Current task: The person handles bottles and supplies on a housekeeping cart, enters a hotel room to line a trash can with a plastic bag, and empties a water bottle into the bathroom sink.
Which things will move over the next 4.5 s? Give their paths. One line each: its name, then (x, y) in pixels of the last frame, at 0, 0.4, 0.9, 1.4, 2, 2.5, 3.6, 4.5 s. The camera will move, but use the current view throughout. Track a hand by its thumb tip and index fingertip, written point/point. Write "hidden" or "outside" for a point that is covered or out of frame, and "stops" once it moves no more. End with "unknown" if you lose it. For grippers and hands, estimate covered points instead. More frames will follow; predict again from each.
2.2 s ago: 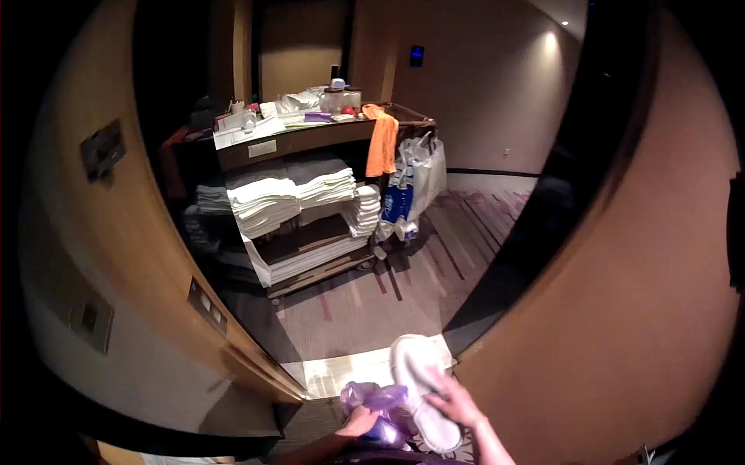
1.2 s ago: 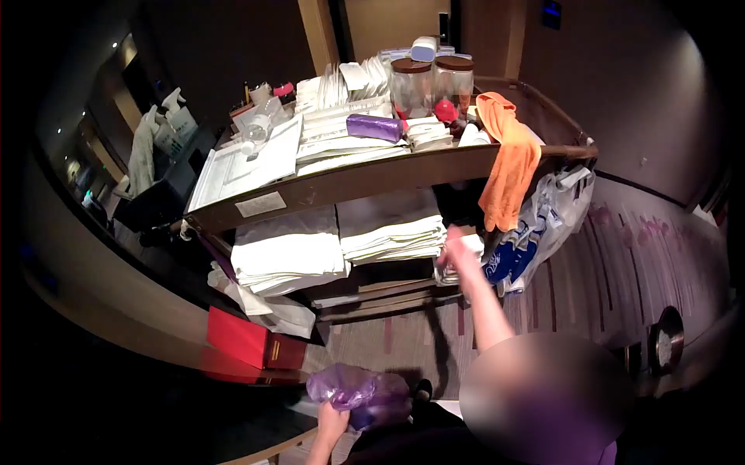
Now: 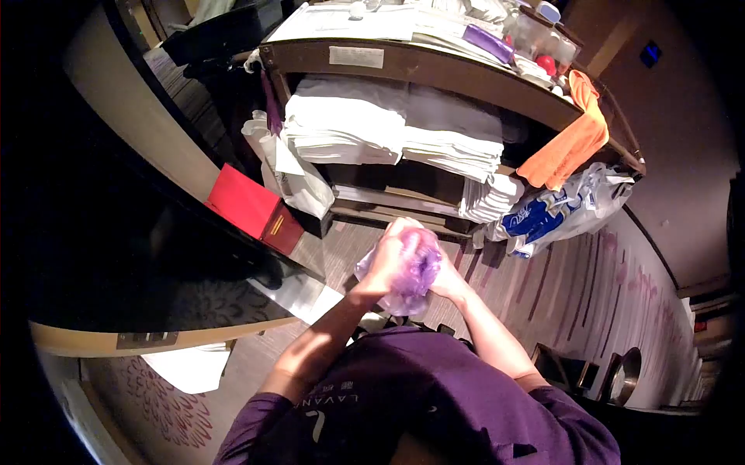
filled purple trash bag: (406, 272) (401, 261) (407, 263) (386, 254) (424, 260) (427, 250) (380, 247) (302, 166)
left hand: (420, 249)/(424, 247) (408, 286)/(399, 213) (416, 240)/(414, 223) (387, 222)/(390, 219) (395, 255)/(395, 247) (401, 249)/(398, 244) (381, 253)/(384, 242) (266, 151)/(275, 145)
right hand: (406, 265)/(406, 231) (398, 249)/(396, 224) (451, 217)/(450, 211) (431, 250)/(430, 251) (403, 237)/(373, 243) (386, 252)/(366, 251) (384, 256)/(393, 240) (340, 51)/(338, 45)

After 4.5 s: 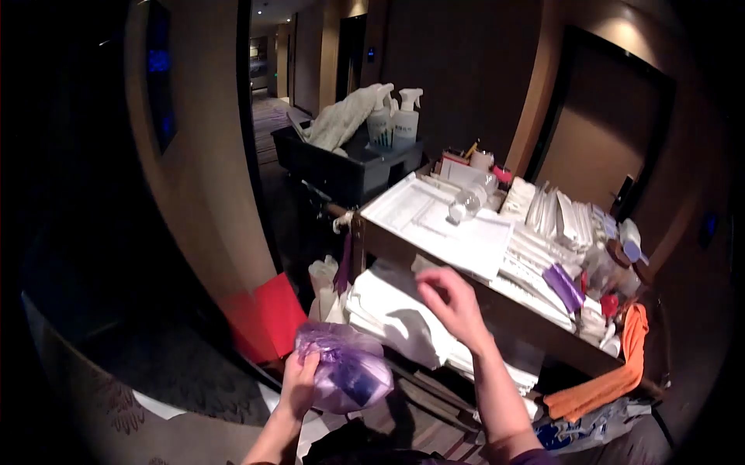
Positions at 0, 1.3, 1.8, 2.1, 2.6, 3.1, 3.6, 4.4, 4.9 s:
filled purple trash bag: (343, 370) (360, 183) (357, 224) (340, 203) (347, 211) (347, 211) (347, 211) hidden hidden
dark plastic cleaning caddy: (347, 163) (352, 120) (348, 152) (346, 160) (344, 160) (351, 154) stops
glass tea jar: hidden hidden hidden hidden hidden hidden hidden (524, 264) (505, 386)
pink jar lid: (502, 174) (502, 174) (502, 174) (502, 174) (502, 174) (502, 174) (498, 172) (554, 233) (548, 345)
left hand: (316, 349)/(328, 345) (360, 181)/(346, 162) (375, 217)/(369, 216) (358, 207)/(357, 209) (270, 231)/(277, 230) (287, 232)/(294, 232) (287, 240)/(294, 239) (532, 300)/(514, 239) (475, 419)/(501, 382)
right hand: (421, 291)/(422, 279) (373, 88)/(380, 86) (380, 136)/(390, 132) (382, 152)/(392, 149) (399, 160)/(390, 142) (516, 168)/(521, 163) (491, 178)/(503, 168) (541, 248)/(541, 216) (566, 405)/(552, 371)

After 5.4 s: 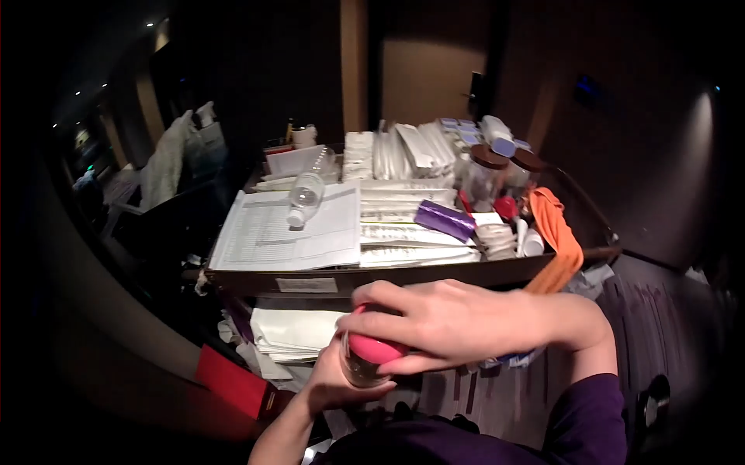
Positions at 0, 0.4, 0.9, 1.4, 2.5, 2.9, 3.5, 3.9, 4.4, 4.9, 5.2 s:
glass tea jar: (363, 360) (395, 369) (439, 394) (454, 394) (425, 454) (430, 448) (467, 457) (485, 462) (435, 459) outside (500, 446)
pink jar lid: (377, 337) (421, 349) (547, 349) (568, 343) (528, 336) (529, 332) (531, 337) (537, 342) hidden hidden hidden
left hand: (394, 386)/(369, 319) (410, 398)/(404, 333) (421, 423)/(453, 365) (452, 367)/(458, 311) (495, 434)/(524, 454) (503, 412)/(547, 433) (533, 421)/(584, 456) (550, 408)/(625, 452) (538, 394)/outside unknown
right hand: (390, 367)/(347, 325) (426, 380)/(400, 333) (542, 391)/(531, 366) (582, 356)/(581, 314) (533, 351)/(537, 314) (527, 347)/(536, 315) (521, 350)/(533, 321) (511, 358)/(538, 325) (516, 355)/(527, 321) (523, 350)/(524, 317) (523, 350)/(523, 317)

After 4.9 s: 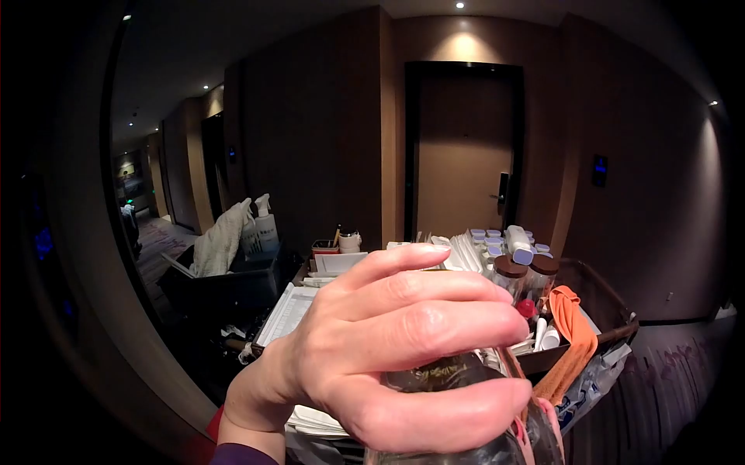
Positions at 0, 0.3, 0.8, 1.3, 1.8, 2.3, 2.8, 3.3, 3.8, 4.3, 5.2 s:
glass tea jar: (456, 401) (462, 393) (464, 376) (451, 405) (293, 311) (289, 324) stops
pink jar lid: hidden hidden hidden (534, 410) (539, 386) (440, 327) (422, 322) stops
white thermos: hidden hidden hidden hidden hidden hidden (347, 250) (350, 247) (359, 217) (336, 405) outside
white thermos lid with metal top: (349, 241) (349, 241) (349, 241) (349, 241) (349, 241) (349, 241) (349, 241) (349, 235) (367, 186) (338, 364) outside
left hand: (515, 400)/(512, 384) (509, 392)/(507, 377) (508, 371)/(504, 357) (468, 406)/(463, 362) (317, 329)/(291, 298) (301, 332)/(279, 305) (308, 337)/(257, 296) (312, 342)/(262, 304) (302, 343)/(244, 302) (367, 415)/(319, 380) outside
right hand: (533, 426)/(536, 401) (533, 426)/(535, 400) (530, 422)/(535, 396) (535, 417)/(535, 396) (535, 397)/(539, 366) (437, 346)/(432, 311) (365, 257)/(361, 238) (342, 246)/(350, 225) (357, 192)/(370, 171) (335, 400)/(314, 351) outside

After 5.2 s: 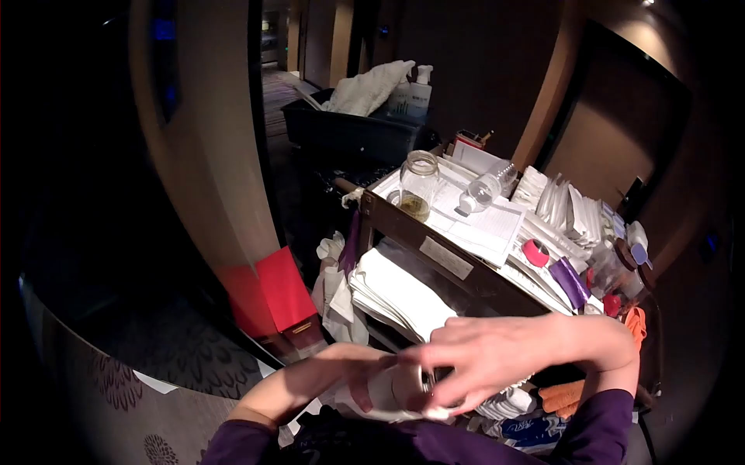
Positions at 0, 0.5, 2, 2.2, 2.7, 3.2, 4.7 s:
white thermos: (361, 393) (381, 352) (370, 347) (375, 347) (370, 320) (343, 258) (321, 264)
white thermos lid with metal top: (413, 387) (423, 329) (383, 334) (391, 339) (439, 295) (495, 314) (531, 270)
left hand: (385, 422)/(432, 397) (399, 383)/(425, 338) (379, 368)/(394, 322) (377, 373)/(399, 335) (376, 350)/(376, 294) (361, 280)/(348, 234) (342, 285)/(323, 244)
right hand: (447, 410)/(424, 403) (455, 383)/(406, 296) (396, 352)/(362, 319) (416, 353)/(380, 337) (445, 319)/(439, 263) (509, 331)/(498, 286) (402, 192)/(428, 162)

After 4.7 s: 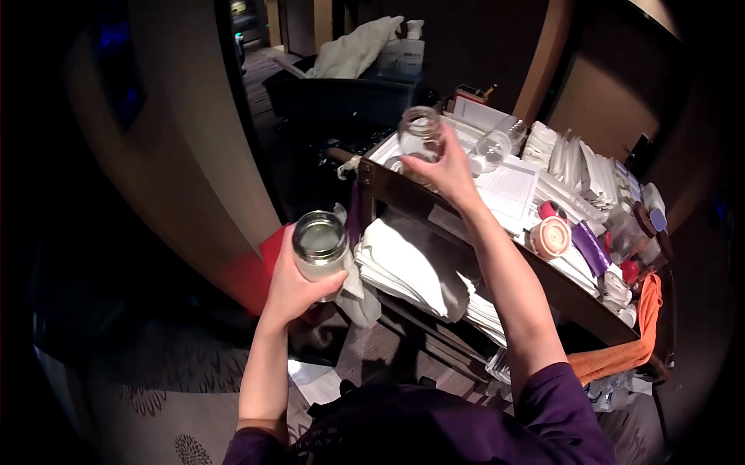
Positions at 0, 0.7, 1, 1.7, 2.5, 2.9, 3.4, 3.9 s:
glass tea jar: (421, 142) (413, 308) (420, 322) (427, 330) (427, 336) stops
white thermos: (319, 250) (366, 300) (375, 312) (378, 312) (376, 315) (380, 315) (383, 313) (386, 311)
left hand: (344, 273)/(318, 228) (371, 327)/(368, 276) (366, 335)/(383, 288) (373, 328)/(394, 290) (373, 338)/(401, 299) (375, 337)/(409, 298) (377, 334)/(414, 296) (379, 332)/(416, 294)
right hand: (403, 158)/(430, 121) (406, 332)/(424, 286) (406, 343)/(425, 299) (415, 351)/(433, 307) (414, 358)/(430, 316) stops

